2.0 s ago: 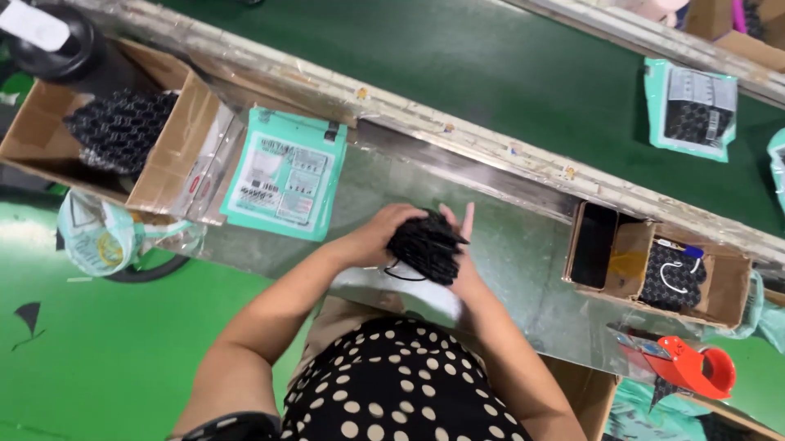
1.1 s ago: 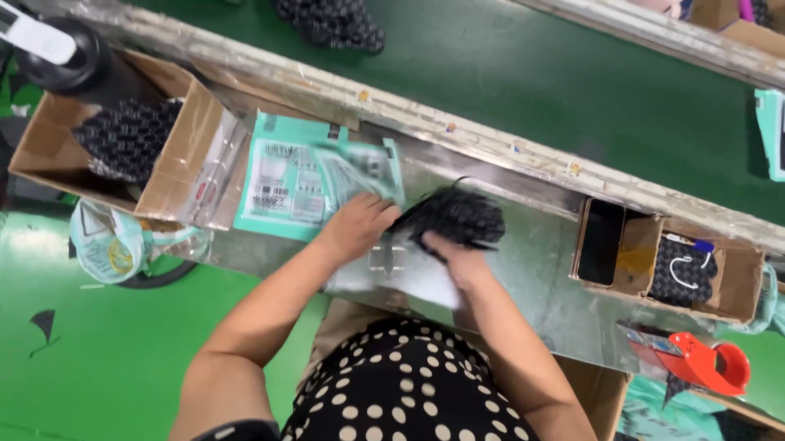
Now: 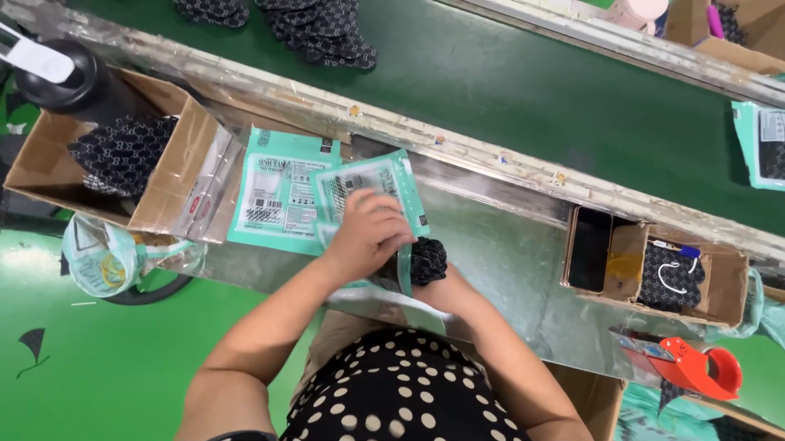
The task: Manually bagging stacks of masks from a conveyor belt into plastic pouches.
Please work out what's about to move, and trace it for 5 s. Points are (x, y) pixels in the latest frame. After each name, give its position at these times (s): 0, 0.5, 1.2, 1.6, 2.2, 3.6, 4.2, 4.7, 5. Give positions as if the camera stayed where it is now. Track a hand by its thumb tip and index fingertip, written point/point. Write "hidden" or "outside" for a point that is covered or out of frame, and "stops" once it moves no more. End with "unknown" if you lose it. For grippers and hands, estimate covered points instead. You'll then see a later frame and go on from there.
stack of black patterned masks: (415, 262) (388, 279) (388, 292) (382, 283) (594, 160) (753, 178) stops
stack of black patterned masks: (319, 31) (319, 31) (319, 31) (319, 31) (319, 31) (319, 31) (319, 31) (319, 31) (427, 27)
teal plastic pouch: (374, 257) (375, 274) (388, 288) (387, 283) (590, 164) (760, 173) stops
teal plastic pouch: (368, 191) (368, 191) (368, 191) (368, 191) (372, 200) (292, 194) (286, 190) (294, 189) (294, 189)
left hand: (405, 234)/(405, 231) (412, 234)/(411, 234) (410, 263)/(404, 254) (399, 256)/(391, 246) (367, 190)/(358, 167) (371, 203)/(381, 176) (343, 183)/(336, 152) (368, 72)/outside (412, 72)/(408, 66)
right hand: (405, 276)/(401, 259) (400, 286)/(396, 275) (412, 264)/(408, 258) (412, 268)/(412, 262) (552, 215)/(542, 215) (444, 241)/(448, 233) (446, 240)/(450, 233) (454, 242)/(457, 235) (455, 239)/(460, 232)

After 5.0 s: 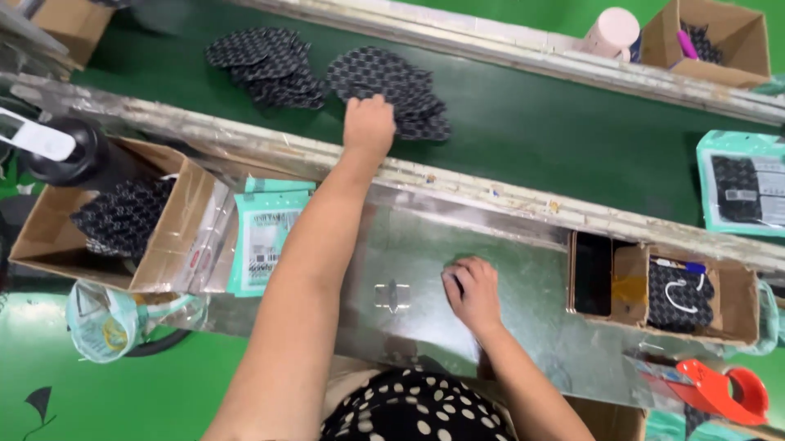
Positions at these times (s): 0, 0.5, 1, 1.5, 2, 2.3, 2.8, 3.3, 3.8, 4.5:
stack of black patterned masks: (390, 92) (441, 129) (441, 122) (426, 293) (399, 304) (390, 319) (412, 289) (402, 295) (431, 285) (386, 338)
teal plastic pouch: (269, 241) (269, 241) (269, 241) (269, 241) (269, 241) (269, 241) (253, 266) (301, 259) (345, 282) (371, 328)
left hand: (389, 124)/(385, 119) (438, 166)/(421, 126) (415, 143)/(417, 116) (381, 319)/(396, 266) (383, 319)/(378, 254) (376, 312)/(376, 263) (268, 217)/(260, 207) (333, 261)/(333, 243) (388, 303)/(390, 284) (409, 294)/(409, 291)
right hand: (446, 280)/(449, 272) (446, 282)/(449, 275) (449, 282)/(453, 269) (435, 293)/(445, 260) (403, 324)/(452, 271) (397, 330)/(424, 282) (419, 304)/(418, 283) (403, 299)/(399, 271) (405, 300)/(402, 285) (376, 329)/(374, 309)

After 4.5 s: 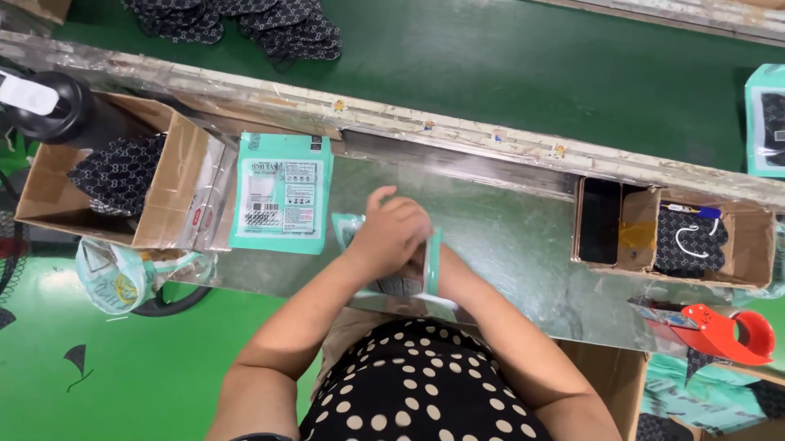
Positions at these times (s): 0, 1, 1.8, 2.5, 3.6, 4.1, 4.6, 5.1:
stack of black patterned masks: (402, 267) (406, 256) (406, 261) (555, 148) (732, 91) stops
stack of black patterned masks: (287, 28) (287, 28) (287, 28) (287, 28) (436, 241) (422, 253) (415, 272) (408, 255)
teal plastic pouch: (388, 256) (411, 250) (410, 254) (555, 150) (726, 88) stops
left hand: (425, 234)/(425, 231) (415, 231)/(409, 226) (414, 234)/(412, 228) (374, 139)/(359, 107) (410, 252)/(403, 193) (397, 265)/(407, 210) (369, 256)/(372, 223) (285, 162)/(275, 150)
right hand: (392, 270)/(389, 251) (421, 242)/(420, 234) (423, 241)/(422, 233) (542, 198)/(535, 197) (440, 245)/(448, 218) (424, 266)/(433, 229) (420, 268)/(416, 242) (410, 261)/(407, 241)

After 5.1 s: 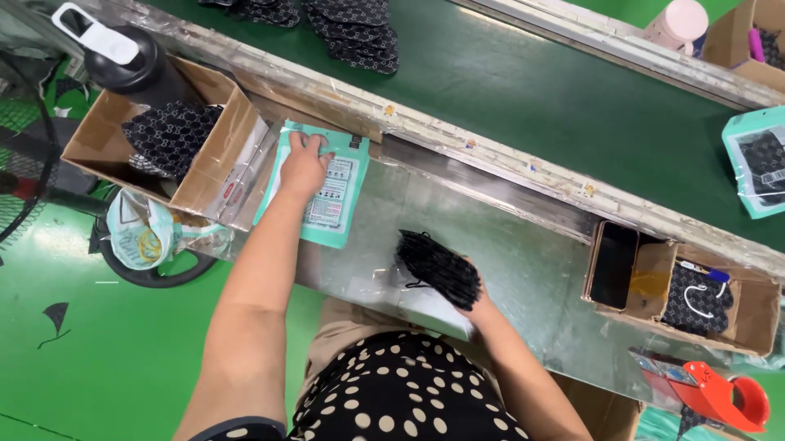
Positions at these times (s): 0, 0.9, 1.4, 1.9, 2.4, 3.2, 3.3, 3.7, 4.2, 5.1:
stack of black patterned masks: (439, 268) (468, 251) (456, 251) (435, 261) (426, 272) (698, 142) stops
stack of black patterned masks: (356, 33) (356, 33) (356, 33) (356, 33) (356, 33) (454, 51) (459, 50) (502, 258) (446, 265) (463, 239)
teal plastic pouch: (315, 184) (387, 237) (419, 263) (431, 253) (431, 271) (701, 137) stops
teal plastic pouch: hidden (362, 185) (362, 185) (362, 185) (362, 185) (362, 185) (362, 185) (362, 185) (362, 185) (385, 197)
left hand: (329, 155)/(322, 142) (412, 266)/(424, 262) (434, 226)/(430, 223) (434, 222)/(429, 210) (435, 245)/(428, 238) (461, 104)/(458, 57) (452, 89)/(464, 63) (446, 258)/(478, 234) (431, 255)/(436, 206) (406, 223)/(419, 210)
right hand: (434, 275)/(434, 254) (443, 260)/(449, 245) (436, 280)/(434, 270) (446, 270)/(451, 260) (446, 261)/(455, 259) (466, 249)/(473, 236) (469, 247)/(478, 232) (480, 255)/(487, 235) (451, 270)/(456, 245) (449, 261)/(455, 249)

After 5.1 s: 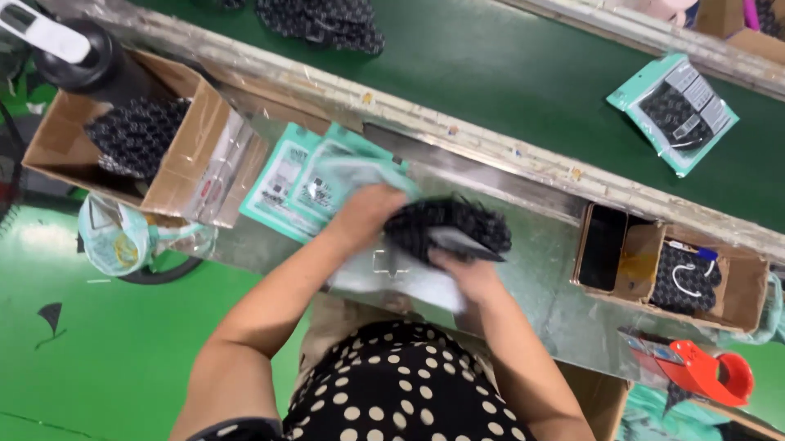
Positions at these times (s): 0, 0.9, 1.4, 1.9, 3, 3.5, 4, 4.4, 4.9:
stack of black patterned masks: (449, 229) (394, 266) (397, 270) (392, 262) (743, 139) stops
stack of black patterned masks: (321, 23) (321, 23) (321, 23) (321, 23) (423, 134) (453, 225) (458, 235) (449, 242) (475, 227)
teal plastic pouch: (362, 190) (390, 261) (403, 263) (397, 258) (746, 131) stops
teal plastic pouch: (324, 174) (324, 174) (324, 174) (324, 174) (324, 174) (324, 174) (324, 174) (351, 194) (400, 214)
left hand: (390, 215)/(402, 202) (425, 223)/(422, 225) (427, 242)/(423, 235) (421, 232)/(414, 222) (406, 167)/(425, 157) (426, 258)/(427, 188) (386, 180)/(392, 172) (375, 180)/(362, 169) (422, 254)/(426, 247)
right hand: (437, 252)/(442, 239) (421, 270)/(423, 264) (434, 250)/(436, 232) (438, 252)/(442, 250) (445, 218)/(485, 186) (434, 254)/(488, 204) (442, 254)/(445, 239) (438, 260)/(443, 243) (453, 241)/(456, 236)

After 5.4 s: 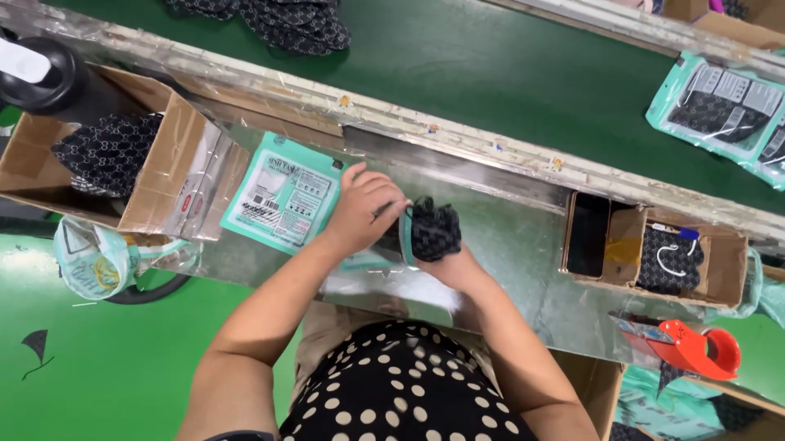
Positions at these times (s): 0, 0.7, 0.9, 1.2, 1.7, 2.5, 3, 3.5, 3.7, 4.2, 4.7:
stack of black patterned masks: (424, 232) (399, 243) (396, 260) (400, 251) (424, 207) (645, 91) stops
stack of black patterned masks: (296, 25) (296, 25) (296, 25) (296, 25) (296, 25) (350, 24) (431, 203) (418, 239) (444, 223) (423, 231) (436, 228)
teal plastic pouch: (378, 235) (394, 234) (399, 255) (403, 248) (424, 209) (642, 81) stops
teal plastic pouch: (285, 195) (285, 195) (285, 195) (285, 195) (285, 195) (285, 195) (285, 195) (285, 195) (278, 189) (287, 190) (311, 226)
teal plastic pouch: hidden hidden hidden hidden hidden hidden hidden hidden hidden (291, 168) (297, 187)
left hand: (404, 206)/(402, 204) (418, 218)/(408, 208) (421, 235)/(417, 228) (414, 230)/(411, 220) (388, 174)/(384, 167) (345, 72)/(348, 67) (409, 236)/(409, 177) (398, 238)/(412, 211) (324, 163)/(320, 148) (349, 200)/(346, 186) (401, 230)/(400, 206)
right hand: (414, 263)/(412, 245) (430, 249)/(427, 241) (425, 240)/(422, 227) (427, 236)/(436, 236) (479, 212)/(476, 211) (438, 218)/(449, 201) (429, 234)/(467, 191) (431, 230)/(427, 204) (428, 238)/(427, 223) (416, 250)/(418, 236) (408, 254)/(411, 241)

